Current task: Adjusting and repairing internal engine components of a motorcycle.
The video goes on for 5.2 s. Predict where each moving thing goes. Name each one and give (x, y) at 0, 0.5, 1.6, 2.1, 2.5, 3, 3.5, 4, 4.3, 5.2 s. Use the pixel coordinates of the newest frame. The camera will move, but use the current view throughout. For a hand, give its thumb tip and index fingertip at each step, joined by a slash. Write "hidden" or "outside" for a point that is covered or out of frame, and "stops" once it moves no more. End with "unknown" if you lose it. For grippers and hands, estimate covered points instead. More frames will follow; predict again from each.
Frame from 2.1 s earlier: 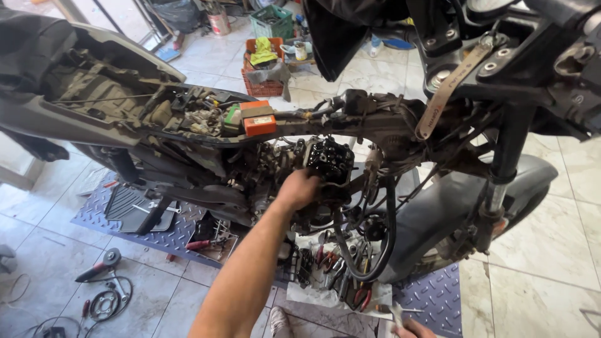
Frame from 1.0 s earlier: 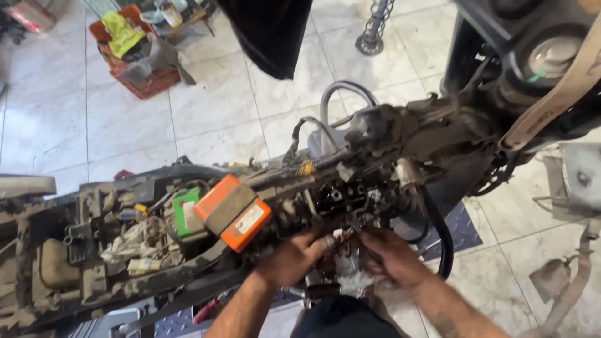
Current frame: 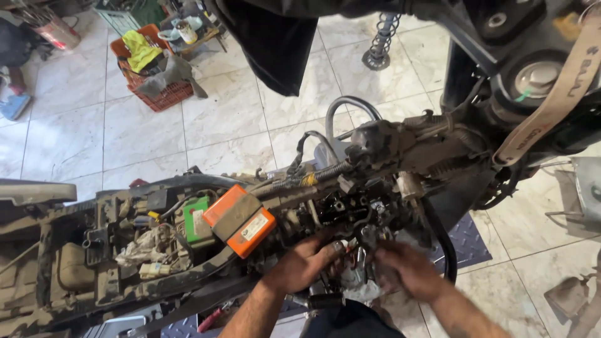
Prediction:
silver combination wrench: (369, 261) (340, 275) hidden hidden hidden hidden hidden hidden hidden (327, 273)
left hand: (334, 245)/(345, 230) (341, 248)/(348, 236) (354, 243)/(351, 238) (349, 229)/(348, 223) (348, 228)/(342, 222) (329, 227)/(328, 227) (342, 219)/(329, 217) (333, 233)/(328, 227) (335, 231)/(325, 226) (318, 244)/(310, 244)
right hand: (373, 248)/(367, 256) (358, 252)/(348, 249) unknown

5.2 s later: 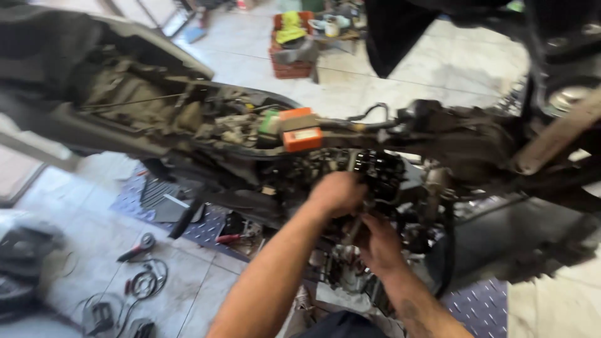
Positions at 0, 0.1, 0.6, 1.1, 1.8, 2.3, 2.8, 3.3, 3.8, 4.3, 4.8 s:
silver combination wrench: (355, 228) (347, 226) (376, 227) (330, 215) (324, 182) (329, 191) (354, 238) (330, 195) (346, 230) (330, 227) (359, 219)
left hand: (363, 193)/(355, 194) (351, 186)/(346, 185) (242, 226)/(250, 222) (260, 221)/(268, 216) (260, 227)/(268, 222) (255, 226)/(263, 221) (257, 226)/(264, 221) (254, 231)/(262, 226) (252, 229)/(260, 225) (260, 228)/(268, 224) (244, 231)/(252, 225)
right hand: (371, 218)/(366, 214) (365, 213)/(358, 209) (372, 208)/(362, 216) (355, 200)/(346, 200) (349, 187)/(335, 180) (356, 192)/(342, 187) (364, 217)/(354, 223) (351, 194)/(338, 191) (367, 201)/(355, 203) (353, 210)/(339, 213) (362, 197)/(350, 208)

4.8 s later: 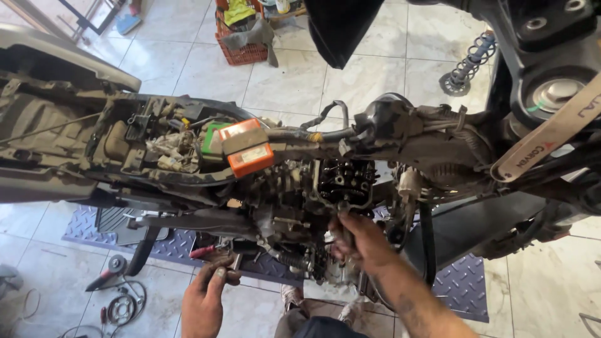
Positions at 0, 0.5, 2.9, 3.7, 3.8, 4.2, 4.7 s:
silver combination wrench: (347, 235) (328, 249) hidden hidden hidden (364, 245) (348, 250)
left hand: (222, 268)/(231, 258) (249, 256)/(258, 248) (301, 244)/(311, 228) (345, 226)/(342, 213) (346, 224)/(340, 212) (348, 223)/(354, 208) (349, 223)/(352, 206)
right hand: (347, 211)/(336, 224) (343, 220)/(323, 224) (344, 239)/(341, 230) (328, 235)/(326, 230) (323, 229)/(320, 224) (360, 232)/(346, 242) (364, 229)/(353, 230)

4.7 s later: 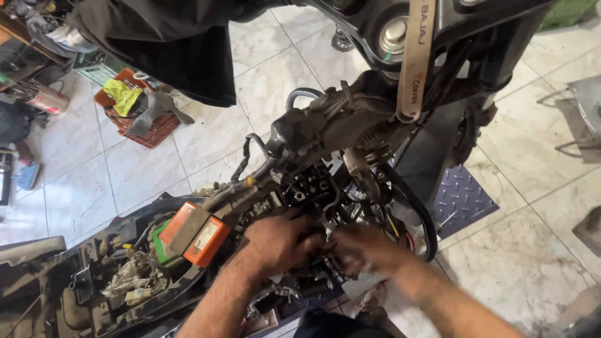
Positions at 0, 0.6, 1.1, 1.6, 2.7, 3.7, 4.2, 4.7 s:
silver combination wrench: (336, 256) (319, 260) (314, 260) (336, 257) (358, 235) hidden hidden (353, 240)
left hand: (317, 239)/(311, 220) (317, 247)/(310, 231) (318, 236)/(314, 221) (318, 238)/(314, 223) (312, 235)/(311, 225) (334, 230)/(337, 213) (336, 250)/(336, 234) (311, 246)/(318, 225)
right hand: (336, 229)/(328, 236) (327, 245)/(318, 240) (317, 248)/(305, 250) (332, 241)/(325, 246) (349, 227)/(347, 238) unknown

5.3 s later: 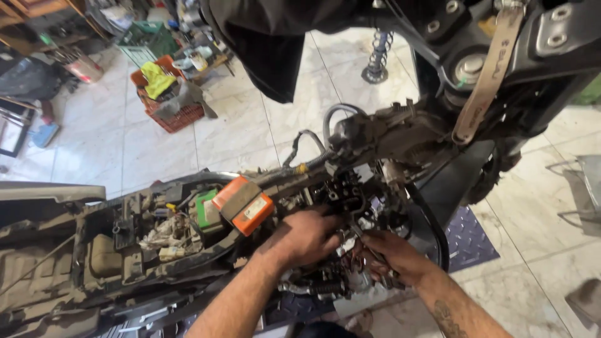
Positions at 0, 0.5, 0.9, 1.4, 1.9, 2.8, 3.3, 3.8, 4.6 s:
silver combination wrench: (373, 253) (341, 263) (343, 262) (360, 257) (326, 261) (343, 264) (337, 271) (369, 256) (369, 266)
right hand: (364, 241)/(357, 257) (350, 243)/(344, 246) (342, 249)/(335, 252) (358, 247)/(348, 260) (334, 249)/(324, 249) (350, 238)/(344, 241) (339, 258)/(330, 258) (363, 251)/(354, 261) (360, 255)/(349, 267)

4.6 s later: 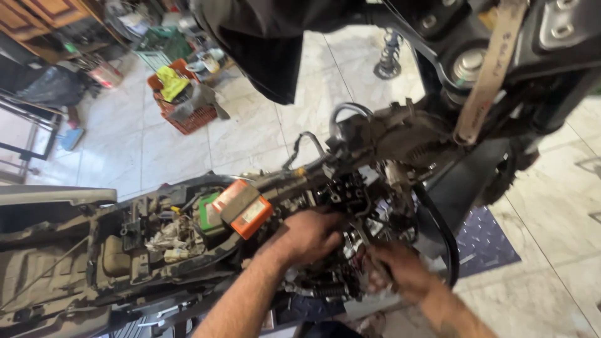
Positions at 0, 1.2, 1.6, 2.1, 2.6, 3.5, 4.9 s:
silver combination wrench: (374, 257) (328, 246) (360, 246) (339, 259) (370, 266) (350, 260) (368, 244)
left hand: (336, 228)/(342, 214) (335, 232)/(334, 222) (328, 230)/(331, 220) (333, 226)/(341, 214) stops
right hand: (364, 246)/(354, 258) (338, 226)/(320, 235) (356, 232)/(351, 240) (338, 243)/(327, 243) (363, 250)/(358, 258) (348, 252)/(338, 257) (365, 236)/(357, 237)

